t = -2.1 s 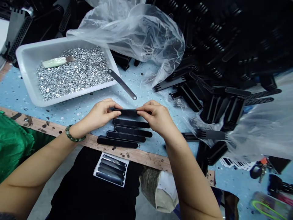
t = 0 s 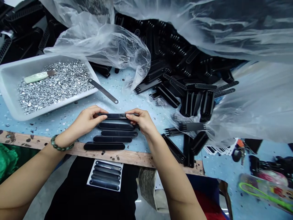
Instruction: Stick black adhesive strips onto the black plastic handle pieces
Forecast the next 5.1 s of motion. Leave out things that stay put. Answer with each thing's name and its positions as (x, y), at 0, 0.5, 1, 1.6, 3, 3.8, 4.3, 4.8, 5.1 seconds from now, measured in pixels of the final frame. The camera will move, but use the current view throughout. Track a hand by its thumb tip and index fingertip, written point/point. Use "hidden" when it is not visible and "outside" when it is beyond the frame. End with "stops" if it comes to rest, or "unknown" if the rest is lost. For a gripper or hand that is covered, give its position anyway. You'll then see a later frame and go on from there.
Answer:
left hand: (107, 116)/(107, 115) (106, 118)/(106, 110) (124, 148)/(119, 119) (123, 147)/(118, 119) (123, 151)/(118, 118) (126, 164)/(126, 131) (126, 162)/(125, 131) (125, 158)/(126, 131) (108, 160)/(100, 121)
right hand: (125, 115)/(126, 114) (140, 112)/(136, 112) (132, 119)/(130, 118) (132, 119)/(131, 117) (135, 115)/(133, 111) (134, 129)/(132, 130) (132, 127)/(134, 128) (132, 127)/(138, 120) (135, 123)/(134, 113)

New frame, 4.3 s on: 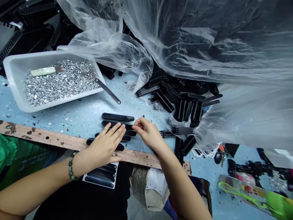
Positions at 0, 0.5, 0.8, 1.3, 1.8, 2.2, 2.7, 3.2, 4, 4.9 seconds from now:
black plastic handle piece: (118, 117) (118, 117) (118, 117) (113, 117) (118, 116) (111, 114) (112, 115) (120, 123) (141, 116) (117, 116)
black plastic handle piece: (122, 126) (122, 126) (122, 126) (122, 126) (122, 126) (122, 126) (122, 126) (122, 126) (144, 127) (118, 122)
black plastic handle piece: (128, 133) (128, 133) (128, 133) (128, 133) (128, 133) (128, 133) (128, 133) (128, 133) (141, 132) (112, 126)
black plastic handle piece: (125, 139) (125, 139) (125, 139) (125, 139) (125, 139) (125, 139) (125, 139) (125, 139) (135, 138) (116, 131)
black plastic handle piece: (105, 145) (105, 145) (105, 145) (105, 145) (105, 145) (105, 145) (105, 145) (105, 145) (132, 147) (116, 141)
black adhesive strip: (118, 117) (118, 117) (118, 117) (112, 116) (112, 114) (112, 113) (112, 114) (120, 122) hidden hidden
left hand: (125, 159)/(126, 130) (124, 155)/(126, 130) (109, 156)/(105, 118) (104, 118)/(108, 113) (103, 116)/(107, 115) (101, 113)/(107, 106) (104, 117)/(110, 112) (108, 156)/(119, 121) (135, 156)/(139, 112) (96, 125)/(96, 108)
right hand: (133, 126)/(135, 128) (132, 127)/(138, 121) (136, 123)/(134, 114) (115, 124)/(112, 114) (107, 124)/(101, 116) (110, 111)/(104, 109) (109, 118)/(110, 114) (127, 118)/(119, 114) (139, 164)/(147, 129) (116, 92)/(118, 87)

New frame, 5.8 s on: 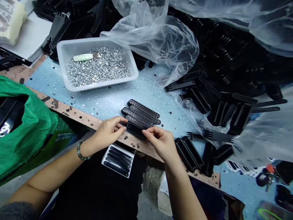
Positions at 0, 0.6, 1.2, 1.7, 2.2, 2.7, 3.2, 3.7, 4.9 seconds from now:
black adhesive strip: hidden hidden hidden hidden hidden hidden (121, 150) (120, 153) (133, 118)
left hand: (126, 129)/(128, 123) (126, 127)/(130, 123) (131, 129)/(128, 127) (133, 128)/(131, 127) (134, 129)/(131, 127) (130, 137)/(129, 127) (118, 151)/(114, 149) (118, 155)/(116, 158) (125, 119)/(129, 113)
right hand: (143, 130)/(146, 137) (141, 130)/(144, 136) (135, 134)/(143, 137) (151, 137)/(152, 139) (150, 134)/(153, 137) (158, 159)/(166, 148) (126, 157)/(126, 151) (121, 157)/(120, 151) (134, 120)/(132, 118)

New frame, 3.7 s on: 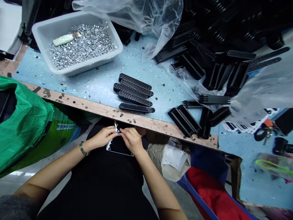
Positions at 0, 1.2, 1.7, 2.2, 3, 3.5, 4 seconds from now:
black adhesive strip: (119, 130) (126, 97) (125, 97) (125, 97) (133, 101) stops
left hand: (118, 133)/(117, 137) (117, 95)/(120, 90) (119, 96)/(123, 93) (120, 95)/(123, 93) (129, 98)/(128, 98) (129, 99)/(127, 99) (110, 127)/(108, 126)
right hand: (121, 134)/(119, 130) (125, 94)/(124, 94) (124, 96)/(123, 95) (124, 96)/(123, 96) (142, 99)/(140, 100) (160, 105)/(165, 101) (143, 176)/(131, 176)

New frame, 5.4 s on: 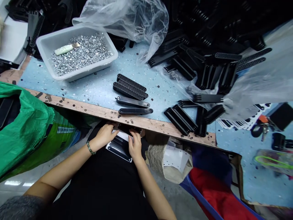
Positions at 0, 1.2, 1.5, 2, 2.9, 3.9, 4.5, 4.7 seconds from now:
black adhesive strip: hidden (126, 130) (129, 133) (133, 90) (124, 91) (128, 94) stops
left hand: (119, 130)/(117, 126) (126, 135)/(127, 139) (122, 133)/(121, 135) (113, 88)/(114, 80) (118, 90)/(119, 90) (120, 90)/(118, 91) (119, 131)/(117, 130) (125, 129)/(122, 128)
right hand: (131, 136)/(129, 131) (131, 135)/(128, 132) (142, 135)/(139, 131) (129, 91)/(130, 89) (126, 93)/(130, 88) (137, 94)/(140, 94) (128, 149)/(127, 141) (130, 151)/(129, 144)

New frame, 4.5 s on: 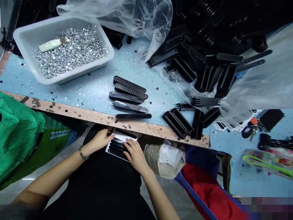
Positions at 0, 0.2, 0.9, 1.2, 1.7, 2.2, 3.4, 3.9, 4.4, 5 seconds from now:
black adhesive strip: hidden hidden (128, 138) (130, 141) (172, 112) (119, 86) (128, 88) (129, 90) (130, 91) (132, 89)
white sticker backing sheets: (120, 145) (121, 147) (127, 156) (126, 156) (125, 143) (124, 147) stops
left hand: (116, 134)/(114, 132) (122, 132)/(119, 130) (126, 141)/(128, 141) (126, 143)/(130, 142) (109, 138)/(111, 129) (115, 86)/(120, 82) (119, 85)/(122, 85) (122, 88)/(121, 89) stops
right hand: (125, 151)/(124, 143) (127, 153)/(126, 147) (130, 140)/(128, 133) (133, 142)/(129, 138) (162, 112)/(166, 102) (121, 87)/(120, 87) (136, 91)/(136, 90) (138, 91)/(138, 92) (137, 90)/(138, 92) (148, 102)/(148, 94)

